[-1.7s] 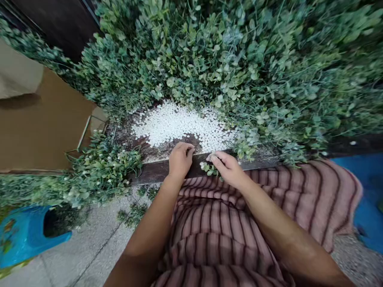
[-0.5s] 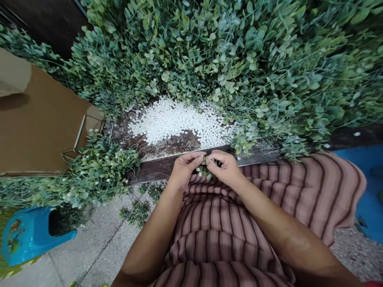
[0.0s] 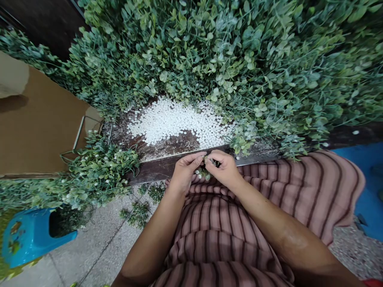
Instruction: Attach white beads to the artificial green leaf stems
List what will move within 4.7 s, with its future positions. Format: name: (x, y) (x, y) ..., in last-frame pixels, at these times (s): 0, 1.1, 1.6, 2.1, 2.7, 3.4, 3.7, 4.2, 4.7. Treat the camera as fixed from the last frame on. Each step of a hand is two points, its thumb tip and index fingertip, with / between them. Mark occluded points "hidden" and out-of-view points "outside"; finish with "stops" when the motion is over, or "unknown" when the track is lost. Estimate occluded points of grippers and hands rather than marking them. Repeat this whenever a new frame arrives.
small green leaf sprig: (203, 171) (204, 171) (205, 171) (205, 168) (204, 167) (204, 164) (205, 163) (184, 169) hidden
small green leaf sprig: (241, 143) (241, 143) (241, 143) (241, 143) (241, 143) (241, 143) (241, 143) (241, 143) (236, 134)
left hand: (205, 159)/(203, 155) (205, 157)/(203, 154) (206, 156)/(207, 154) (203, 157)/(206, 153) (202, 156)/(204, 153) (201, 154)/(204, 151) (202, 154)/(206, 152) (173, 160)/(175, 158) (149, 173)/(152, 170)
right hand: (207, 162)/(208, 168) (207, 162)/(208, 167) (207, 160)/(210, 168) (206, 158)/(208, 164) (206, 158)/(208, 164) (206, 156)/(208, 163) (207, 155)/(207, 163) (196, 161)/(193, 154) (231, 132)/(229, 136)

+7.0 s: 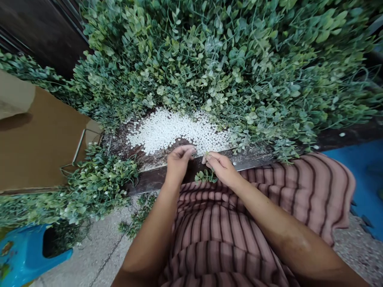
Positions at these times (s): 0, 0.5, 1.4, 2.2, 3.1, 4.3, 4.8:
small green leaf sprig: (206, 173) (204, 172) (204, 171) (204, 170) (206, 166) (200, 163) (204, 164)
left hand: (192, 149)/(193, 147) (203, 159)/(201, 156) (203, 159)/(201, 156) (201, 159)/(201, 157) (202, 159)/(204, 157) (195, 166)/(193, 158) (198, 165)/(195, 156)
right hand: (205, 158)/(204, 167) (204, 163)/(204, 171) (205, 163)/(211, 171) (204, 162)/(209, 171) (205, 161)/(207, 171) (200, 166)/(199, 163) (200, 162)/(202, 165)

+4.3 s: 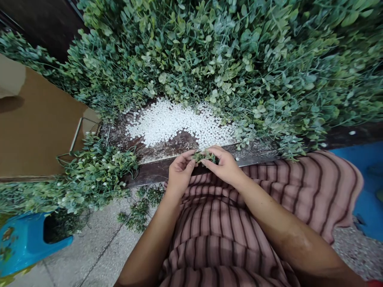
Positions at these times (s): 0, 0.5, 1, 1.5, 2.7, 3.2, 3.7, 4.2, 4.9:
left hand: (199, 160)/(196, 151) (201, 158)/(198, 149) (190, 147)/(195, 143) (196, 139)/(197, 137) (205, 149)/(200, 147) (204, 149)/(202, 146) (207, 154)/(206, 150) (206, 154)/(204, 150) (205, 153)/(203, 152)
right hand: (203, 160)/(202, 157) (203, 156)/(205, 159) (212, 148)/(210, 151) (210, 148)/(209, 154) (206, 153)/(209, 160) (205, 155)/(208, 161) stops

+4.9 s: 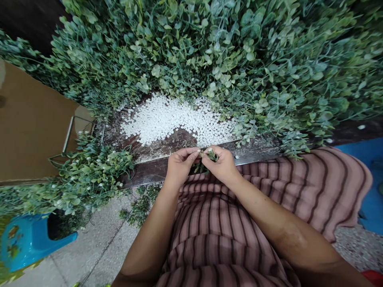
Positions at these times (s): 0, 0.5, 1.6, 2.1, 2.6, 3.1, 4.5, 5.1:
left hand: (202, 152)/(200, 150) (200, 152)/(199, 150) (200, 154)/(202, 151) (201, 153)/(201, 150) (200, 151)/(201, 149) (201, 150)/(202, 147) (193, 136)/(196, 133) (186, 138)/(186, 136)
right hand: (204, 156)/(206, 161) (204, 156)/(206, 162) (205, 156)/(207, 162) (205, 153)/(205, 159) (205, 153)/(207, 160) (205, 152)/(207, 158) (204, 153)/(204, 158) (202, 151)/(199, 155)

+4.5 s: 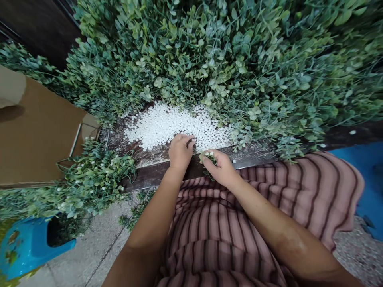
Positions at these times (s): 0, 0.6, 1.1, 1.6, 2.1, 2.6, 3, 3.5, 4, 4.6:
left hand: (193, 141)/(195, 138) (185, 143)/(185, 141) (188, 143)/(187, 144) (196, 155)/(196, 154) stops

